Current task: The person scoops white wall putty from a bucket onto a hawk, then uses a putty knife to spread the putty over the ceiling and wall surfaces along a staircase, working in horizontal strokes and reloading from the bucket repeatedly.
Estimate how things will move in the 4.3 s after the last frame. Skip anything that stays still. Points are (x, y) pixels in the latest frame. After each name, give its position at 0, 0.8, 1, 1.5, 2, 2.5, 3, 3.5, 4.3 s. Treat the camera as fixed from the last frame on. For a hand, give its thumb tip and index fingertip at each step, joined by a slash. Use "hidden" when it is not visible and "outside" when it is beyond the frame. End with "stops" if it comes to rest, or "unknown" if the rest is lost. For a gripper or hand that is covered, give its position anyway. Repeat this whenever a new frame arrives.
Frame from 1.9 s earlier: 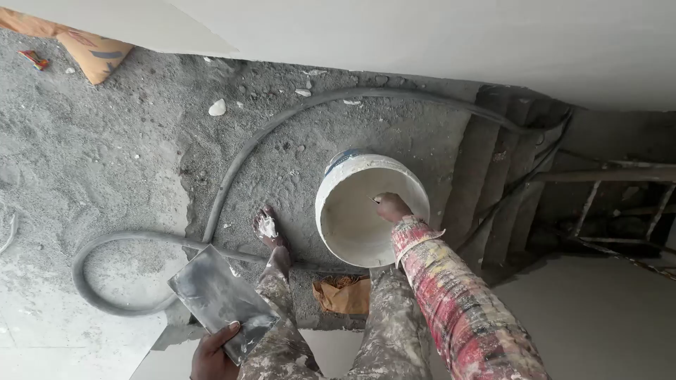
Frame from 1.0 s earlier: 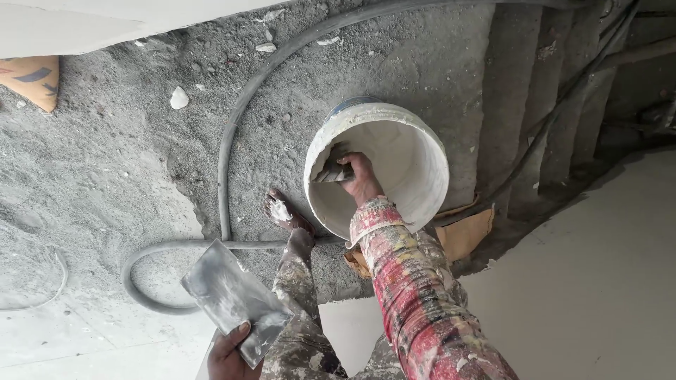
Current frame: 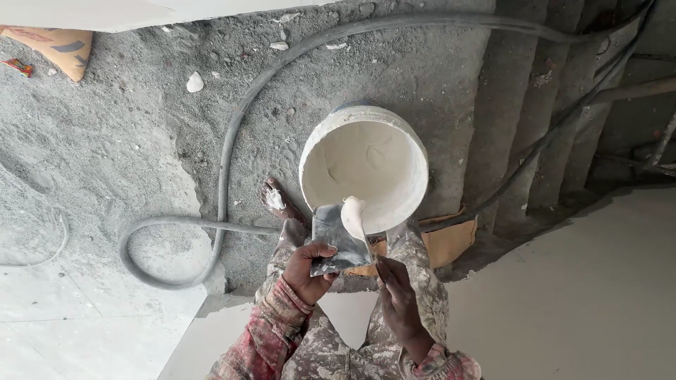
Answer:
rectangular steel putty blade: (338, 241) (323, 256) (349, 238) (280, 134) (236, 160) (226, 177) (269, 243) (269, 250) (367, 312)
rectangular steel putty blade: (361, 232) (404, 219) (382, 254) (373, 215) (350, 130) (367, 139) (370, 148) (379, 181) outside
left hand: (329, 249)/(332, 246) (315, 288)/(319, 280) (334, 263)/(341, 246) (281, 150)/(280, 133) (234, 177)/(240, 159) (222, 194)/(231, 181) (267, 261)/(274, 255) (263, 278)/(269, 269) (326, 350)/(357, 316)
right hand: (381, 279)/(376, 260) (410, 231)/(417, 235) (385, 253)/(373, 244) (368, 185)/(370, 177) (360, 124)/(357, 117) (371, 143)/(368, 130) (387, 161)/(376, 147) (380, 180)/(370, 178) outside

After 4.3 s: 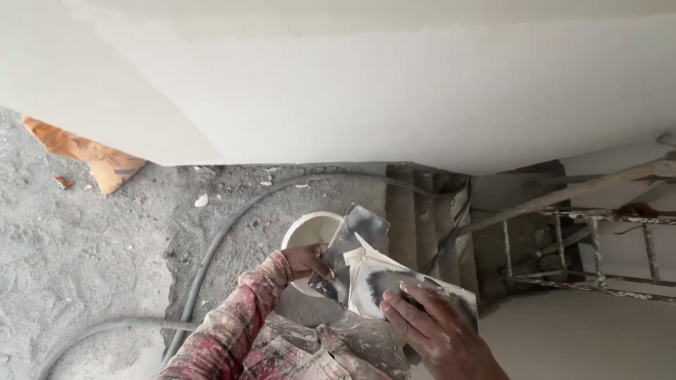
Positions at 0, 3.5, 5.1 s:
rectangular steel putty blade: (410, 292) (263, 140) (468, 138)
right hand: (408, 334)/(389, 307) (263, 156)/(264, 143) (459, 147)/(460, 143)

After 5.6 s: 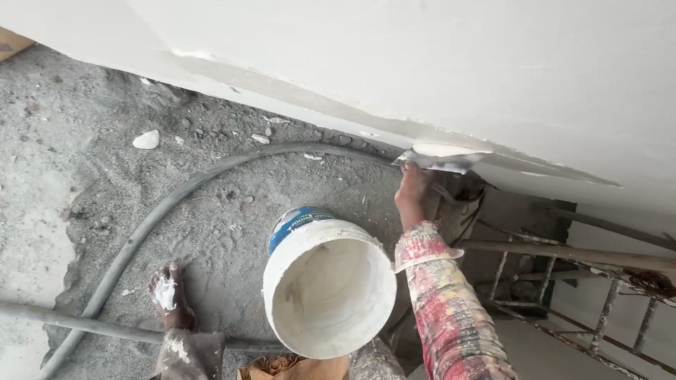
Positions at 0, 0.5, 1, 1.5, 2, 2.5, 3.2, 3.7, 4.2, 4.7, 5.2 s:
rectangular steel putty blade: hidden outside (200, 372) outside outside outside hidden (27, 331) (141, 326) (254, 256) (355, 313)
rectangular steel putty blade: (440, 159) (156, 74) outside outside (332, 364) outside outside (355, 268) (338, 278) (316, 289) outside
right hand: (413, 163)/(432, 157) (103, 78)/(122, 62) outside outside outside/(362, 352) outside outside (354, 281)/(363, 243) (323, 237)/(308, 232) (367, 312)/(320, 311) outside

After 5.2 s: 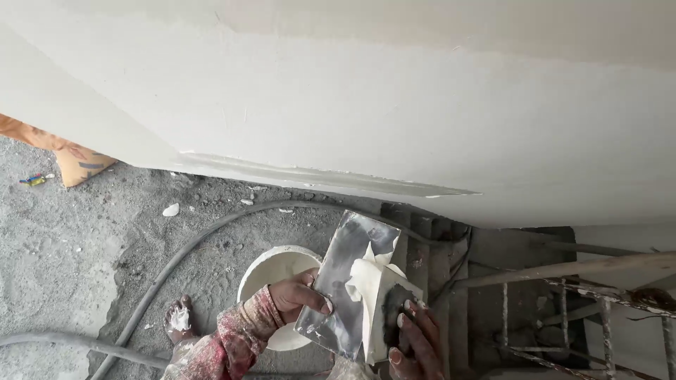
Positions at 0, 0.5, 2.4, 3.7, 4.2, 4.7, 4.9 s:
rectangular steel putty blade: (343, 280) (335, 247) (138, 285) (262, 263) (230, 286) (184, 318) (161, 334)
rectangular steel putty blade: (389, 311) (428, 275) (204, 184) (484, 193) (375, 149) (165, 134) (195, 259)
left hand: (324, 310)/(348, 285) (323, 291)/(333, 280) (136, 295)/(147, 289) (246, 290)/(259, 259) unknown
right hand: (387, 346)/(387, 338) (409, 299)/(417, 282) (196, 217)/(197, 222) (466, 202)/(475, 200) (345, 157)/(386, 147) (146, 149)/(184, 137) (181, 297)/(186, 276)

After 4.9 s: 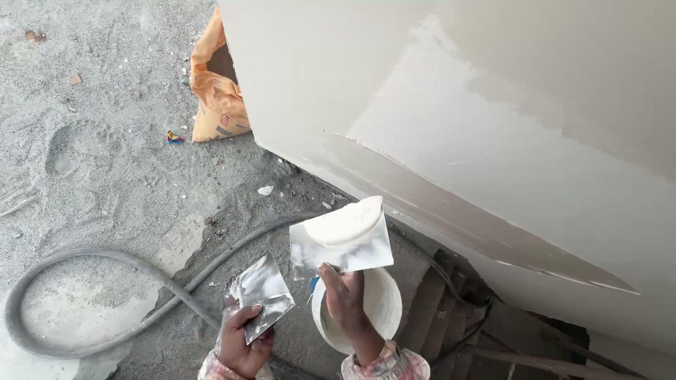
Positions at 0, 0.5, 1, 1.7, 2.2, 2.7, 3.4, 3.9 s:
rectangular steel putty blade: (261, 296) (360, 355) outside outside (282, 323) (218, 295) (223, 268) (262, 253)
rectangular steel putty blade: (340, 240) (400, 354) outside (442, 322) (484, 274) (495, 245) (388, 167) (324, 175)
left hand: (257, 309)/(263, 311) outside outside (388, 361)/(438, 354) unknown
right hand: (324, 265)/(326, 251) outside/(416, 363) outside/(451, 374) (446, 359)/(427, 347) (473, 278)/(476, 267) (477, 244)/(481, 240) (371, 164)/(397, 169) (308, 194)/(306, 199)

